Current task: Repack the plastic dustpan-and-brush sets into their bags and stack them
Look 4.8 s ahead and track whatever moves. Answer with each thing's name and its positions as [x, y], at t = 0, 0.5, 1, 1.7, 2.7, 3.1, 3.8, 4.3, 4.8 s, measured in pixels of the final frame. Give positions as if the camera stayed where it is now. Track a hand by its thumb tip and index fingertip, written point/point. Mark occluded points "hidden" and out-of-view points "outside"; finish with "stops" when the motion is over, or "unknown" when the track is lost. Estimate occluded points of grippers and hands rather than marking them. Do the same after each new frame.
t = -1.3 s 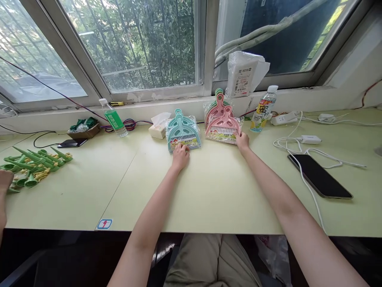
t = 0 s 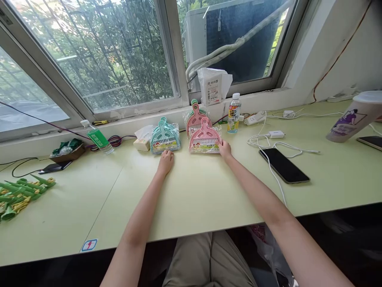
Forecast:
pink dustpan: [205, 139] [188, 151] [182, 150] [186, 150] [189, 163] [193, 161] [196, 149] [193, 156] [198, 164]
pink hand brush with white bristles: [205, 136] [186, 148] [180, 147] [182, 147] [185, 164] [188, 162] [193, 148] [189, 154] [194, 161]
colorful paper label card: [205, 147] [191, 160] [186, 160] [193, 156] [199, 161] [202, 159] [206, 150] [218, 142] [253, 158]
clear plastic bag: [205, 137] [186, 151] [179, 150] [182, 151] [177, 169] [166, 170] [146, 172] [140, 180] [140, 180]
left hand: [171, 156]/[175, 156] [177, 154]/[180, 152] [175, 154]/[175, 152] [183, 163]/[178, 151] [160, 149]/[163, 147] [158, 154]/[160, 156] [151, 154]/[147, 147] [181, 158]/[183, 156] [187, 160]/[189, 161]
right hand: [216, 141]/[218, 145] [199, 149]/[201, 154] [189, 165]/[190, 167] [196, 153]/[200, 153] [198, 159]/[198, 153] [201, 156]/[202, 151] [207, 147]/[209, 144] [218, 139]/[211, 144] [249, 140]/[240, 137]

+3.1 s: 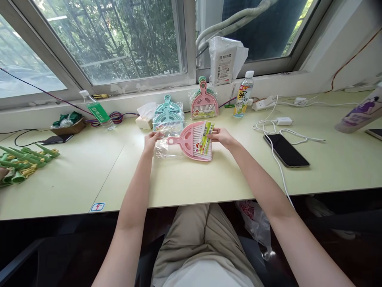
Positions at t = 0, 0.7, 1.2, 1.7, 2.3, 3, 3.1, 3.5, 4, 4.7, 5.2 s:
pink dustpan: [195, 141] [199, 130] [195, 136] [200, 145] [204, 152] [203, 151] [203, 149] [196, 148] [189, 150] stops
pink hand brush with white bristles: [190, 141] [196, 129] [192, 134] [196, 141] [197, 149] [196, 147] [196, 145] [215, 135] [222, 144] [219, 142] [219, 142]
colorful paper label card: [205, 139] [209, 130] [223, 123] [256, 142] [256, 142] [256, 142] [256, 142] [256, 142] [256, 142] [256, 141] [246, 125]
clear plastic bag: [168, 146] [149, 147] [145, 149] stops
left hand: [160, 132]/[162, 134] [153, 132]/[149, 124] [184, 137]/[185, 135] [190, 139]/[191, 141] [193, 140]/[197, 142] [189, 139]/[193, 138] [188, 139]/[191, 136] [185, 138]/[187, 140] [176, 141]/[176, 143] [177, 142]/[176, 143] [176, 144]/[176, 143]
right hand: [204, 137]/[205, 132] [210, 128]/[213, 125] [222, 121]/[214, 126] [254, 124]/[245, 121] [201, 136]/[201, 141] [200, 135]/[200, 141] [198, 136]/[199, 140] [214, 122]/[208, 135] [223, 132]/[224, 137] [240, 135]/[234, 129] [257, 119]/[257, 111]

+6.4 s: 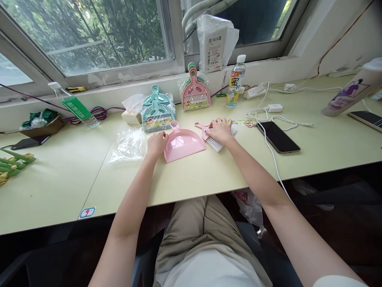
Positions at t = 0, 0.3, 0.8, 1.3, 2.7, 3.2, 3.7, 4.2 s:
pink dustpan: [183, 144] [183, 144] [192, 145] [205, 144] stops
pink hand brush with white bristles: [211, 135] [212, 135] [204, 136] [200, 142] stops
left hand: [166, 135]/[166, 141] [167, 135]/[167, 140] [177, 139]/[175, 144] [187, 140]/[187, 142] [179, 141]/[184, 140] [183, 141]/[187, 140] stops
right hand: [207, 131]/[210, 127] [208, 131]/[211, 130] [199, 130]/[203, 130] [195, 137]/[197, 136] [194, 140]/[194, 139] stops

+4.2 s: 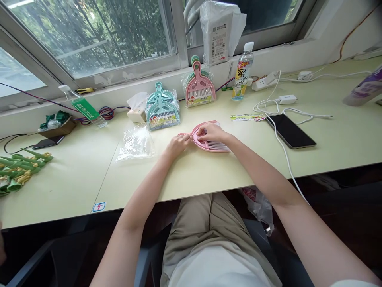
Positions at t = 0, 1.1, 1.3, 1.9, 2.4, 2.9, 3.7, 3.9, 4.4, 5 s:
pink dustpan: [210, 139] [193, 131] [190, 131] [191, 131] [190, 131] [190, 132] [189, 132] [190, 132] [189, 131] [186, 124]
pink hand brush with white bristles: [205, 137] [189, 128] [186, 127] [187, 128] [186, 128] [186, 129] [185, 129] [186, 129] [185, 128] [181, 122]
colorful paper label card: [247, 117] [247, 117] [246, 115] [239, 130] [237, 136] [228, 136] [198, 137] [198, 136] [195, 135] [192, 128]
left hand: [188, 141]/[193, 139] [186, 133]/[184, 127] [184, 133]/[182, 126] [185, 133]/[183, 126] [184, 132]/[182, 127] [184, 133]/[182, 126] [185, 131]/[181, 126] [188, 135]/[183, 125] [187, 136]/[180, 124] [183, 132]/[176, 120]
right hand: [199, 139]/[198, 137] [224, 118]/[226, 110] [227, 123]/[227, 118] [229, 127]/[231, 126] [226, 130]/[226, 125] [221, 126]/[223, 124] [200, 125]/[202, 125] [202, 124]/[203, 124] [201, 121]/[203, 124] [194, 123]/[192, 125]

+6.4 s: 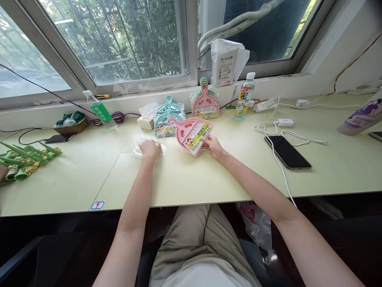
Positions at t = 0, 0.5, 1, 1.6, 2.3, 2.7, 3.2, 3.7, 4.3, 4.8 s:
pink dustpan: [193, 135] [195, 132] [191, 141] [191, 140] [191, 141] [188, 141] [182, 147] [184, 142] [192, 130] [190, 130]
pink hand brush with white bristles: [189, 132] [191, 130] [187, 139] [187, 140] [187, 140] [184, 140] [178, 146] [180, 141] [187, 127] [186, 127]
colorful paper label card: [199, 137] [201, 135] [199, 141] [198, 142] [198, 141] [193, 141] [189, 147] [190, 143] [197, 132] [196, 134]
clear plastic bag: [145, 149] [150, 145] [157, 151] [159, 148] [154, 145] [159, 143] [154, 144] [158, 140] [169, 117] [173, 116]
left hand: [162, 144]/[154, 144] [157, 133]/[158, 135] [166, 137]/[167, 143] [171, 134]/[171, 139] [168, 132]/[168, 138] [171, 133]/[170, 138] [164, 132]/[165, 138] [170, 131]/[171, 136] [155, 124]/[142, 122] [170, 126]/[169, 122]
right hand: [199, 137]/[200, 137] [202, 135]/[202, 135] [201, 141]/[199, 141] [199, 141]/[198, 141] [198, 142]/[198, 140] [194, 141]/[195, 140] [191, 147]/[191, 145] [190, 143]/[191, 142] [198, 132]/[199, 133] [197, 134]/[197, 134]

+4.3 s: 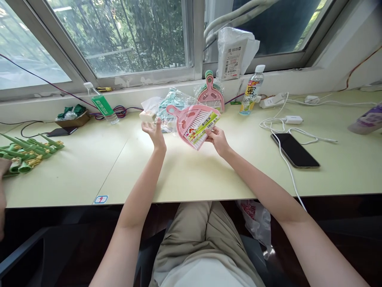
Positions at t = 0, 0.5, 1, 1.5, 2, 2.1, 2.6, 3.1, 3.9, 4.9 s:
pink dustpan: [196, 125] [194, 125] [200, 120] stops
pink hand brush with white bristles: [192, 122] [190, 122] [196, 116] stops
clear plastic bag: [173, 111] [178, 110] [191, 107] [192, 108] [203, 107] [202, 108] [202, 108] [200, 109] [200, 110] [199, 112]
left hand: [158, 119]/[145, 116] [173, 120]/[172, 117] [192, 127]/[194, 124] [198, 134]/[196, 128] [199, 135]/[196, 127] [198, 136]/[195, 127] [197, 136]/[194, 127] [198, 137]/[197, 129] [198, 137]/[195, 129] [194, 131]/[190, 121]
right hand: [204, 128]/[203, 129] [202, 130]/[202, 130] [206, 126]/[206, 126] [205, 127]/[207, 127] [219, 116]/[217, 123] [220, 116]/[218, 123] [217, 118]/[215, 122] [207, 130]/[211, 124] stops

